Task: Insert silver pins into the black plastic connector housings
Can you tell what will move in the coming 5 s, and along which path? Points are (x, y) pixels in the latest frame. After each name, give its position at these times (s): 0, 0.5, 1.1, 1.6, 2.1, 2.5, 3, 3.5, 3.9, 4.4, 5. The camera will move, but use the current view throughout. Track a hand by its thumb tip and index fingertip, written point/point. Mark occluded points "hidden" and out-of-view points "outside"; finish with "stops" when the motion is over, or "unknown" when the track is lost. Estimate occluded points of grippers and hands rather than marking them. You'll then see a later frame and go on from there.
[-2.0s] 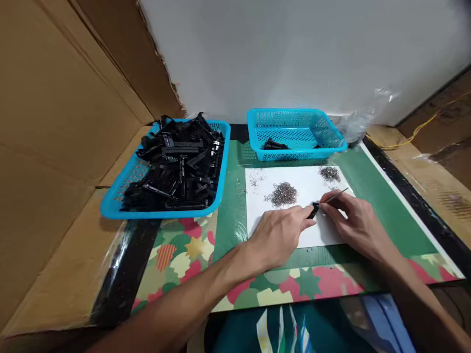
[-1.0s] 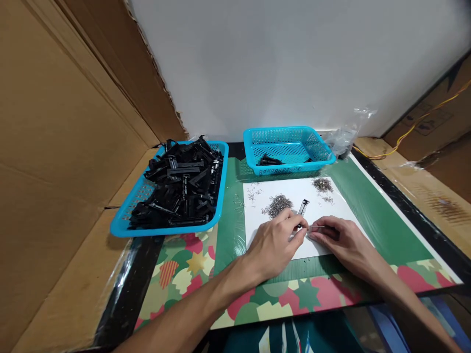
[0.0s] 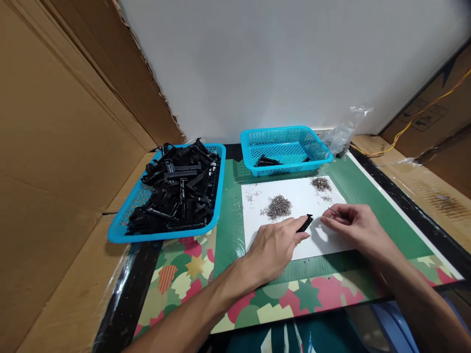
thin metal pin tool: (333, 217) (325, 212) (326, 213) (324, 212) (325, 218) (328, 220) (343, 202) (332, 207) (331, 206) (331, 207) (340, 206)
left hand: (308, 235)/(313, 221) (311, 236)/(315, 225) (313, 237)/(316, 226) (313, 239)/(314, 229) (313, 237)/(315, 227) (311, 237)/(314, 227) (312, 239)/(313, 231) (313, 240)/(314, 230) (314, 241)/(316, 228) (314, 236)/(317, 226) (311, 231)/(317, 215)
right hand: (320, 218)/(323, 224) (316, 219)/(319, 225) (317, 220)/(321, 226) (316, 221)/(321, 226) (314, 220)/(324, 230) (315, 221)/(316, 226) (328, 200)/(322, 213) (319, 211)/(321, 220) (318, 212)/(319, 219) (319, 211)/(322, 220) (331, 203)/(327, 216)

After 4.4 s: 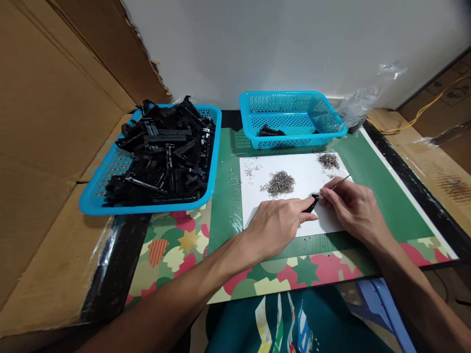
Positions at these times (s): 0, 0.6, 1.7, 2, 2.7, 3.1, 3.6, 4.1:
black plastic connector housing: (311, 204) (309, 199) (262, 160) (265, 160) (279, 167) stops
thin metal pin tool: (336, 185) (347, 184) (303, 179) (300, 181) (311, 174) (309, 175) (307, 182) (310, 176)
left hand: (314, 215)/(318, 205) (313, 209)/(320, 193) (267, 174)/(265, 178) (270, 176)/(269, 179) (285, 181)/(289, 183) stops
right hand: (322, 189)/(324, 199) (338, 181)/(331, 194) (294, 183)/(292, 186) (292, 183)/(290, 187) (298, 174)/(297, 180) (300, 176)/(296, 181) (305, 184)/(302, 186) (299, 177)/(296, 181)

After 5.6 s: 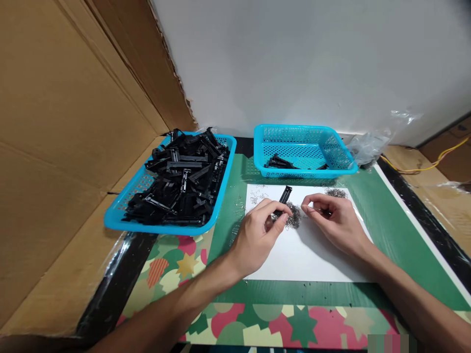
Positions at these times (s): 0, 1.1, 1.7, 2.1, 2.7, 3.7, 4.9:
black plastic connector housing: (283, 200) (291, 205) (296, 213) (296, 213) (296, 212) (303, 218) (297, 237)
thin metal pin tool: (318, 211) (324, 221) (315, 248) (310, 249) (319, 243) (327, 241) (317, 212)
left hand: (288, 214)/(293, 217) (292, 221)/(293, 194) (295, 231)/(296, 202) (292, 229)/(296, 201) (295, 229)/(296, 201) (304, 230)/(305, 215) (300, 241)/(297, 237)
right hand: (304, 207)/(303, 213) (310, 218)/(306, 219) (309, 231)/(298, 226) (309, 228)/(296, 223) (308, 228)/(302, 224) (318, 220)/(311, 225) (305, 218)/(309, 231)

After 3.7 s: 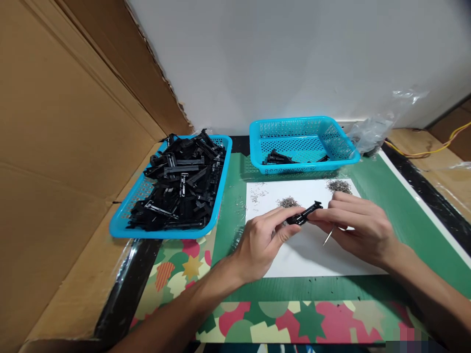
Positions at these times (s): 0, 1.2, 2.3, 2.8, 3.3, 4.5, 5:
black plastic connector housing: (303, 214) (299, 234) (299, 234) (299, 217) (313, 154) hidden hidden
black plastic connector housing: (197, 176) (197, 176) (197, 176) (197, 176) (197, 176) (196, 177) (213, 167)
thin metal pin tool: (328, 236) (317, 207) (311, 216) (321, 210) hidden (344, 208) (340, 208)
left hand: (303, 226)/(305, 210) (302, 238)/(299, 233) (300, 238)/(298, 235) (290, 223)/(297, 212) (280, 224)/(295, 218) (195, 182)/(186, 183) (209, 169)/(205, 161)
right hand: (319, 216)/(311, 221) (305, 214)/(310, 227) (300, 226)/(303, 234) (308, 218)/(305, 219) (318, 151)/(316, 155) (338, 208)/(335, 211) (335, 209)/(331, 213)

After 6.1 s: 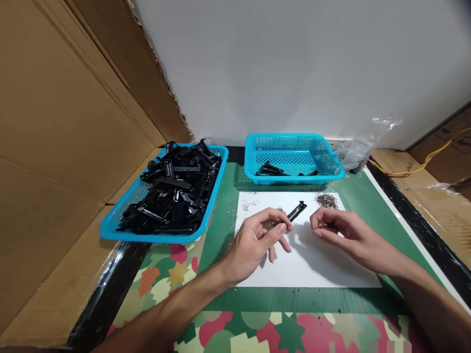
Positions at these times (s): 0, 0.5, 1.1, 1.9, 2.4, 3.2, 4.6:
black plastic connector housing: (291, 215) (288, 217) (287, 217) (305, 243) (304, 243) stops
thin metal pin tool: (326, 227) (311, 235) (312, 234) (326, 232) (318, 235) (320, 235) (322, 217)
left hand: (290, 226)/(290, 227) (298, 242)/(296, 240) (297, 240)/(295, 240) (304, 255)/(306, 253) (306, 262)/(309, 262) (302, 254)/(307, 256) (303, 252)/(303, 255)
right hand: (313, 227)/(316, 236) (299, 239)/(302, 247) (299, 236)/(298, 243) (314, 235)/(318, 242) (311, 236)/(312, 241) (311, 233)/(312, 237) (312, 207)/(313, 231)

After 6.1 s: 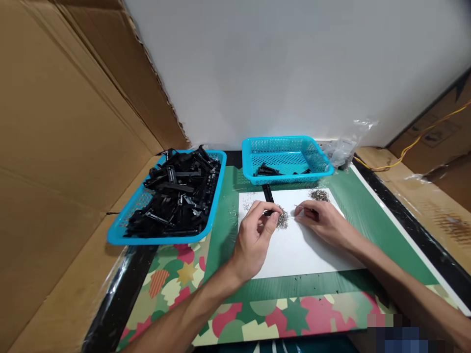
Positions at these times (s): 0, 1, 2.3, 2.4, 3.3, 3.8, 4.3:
black plastic connector housing: (269, 198) (273, 204) (278, 211) (278, 212) (292, 216) stops
thin metal pin tool: (304, 215) (301, 211) (300, 231) (300, 231) (300, 249) (299, 244) (299, 245)
left hand: (279, 212)/(280, 216) (281, 225)/(284, 222) (289, 224)/(286, 230) (289, 223)/(285, 229) (297, 233)/(290, 206) (294, 232)/(288, 206) (289, 232)/(289, 208)
right hand: (297, 214)/(295, 218) (295, 213)/(293, 218) (298, 228)/(290, 229) (298, 229)/(290, 230) (306, 239)/(291, 232) (306, 235)/(295, 237) (303, 236)/(300, 241)

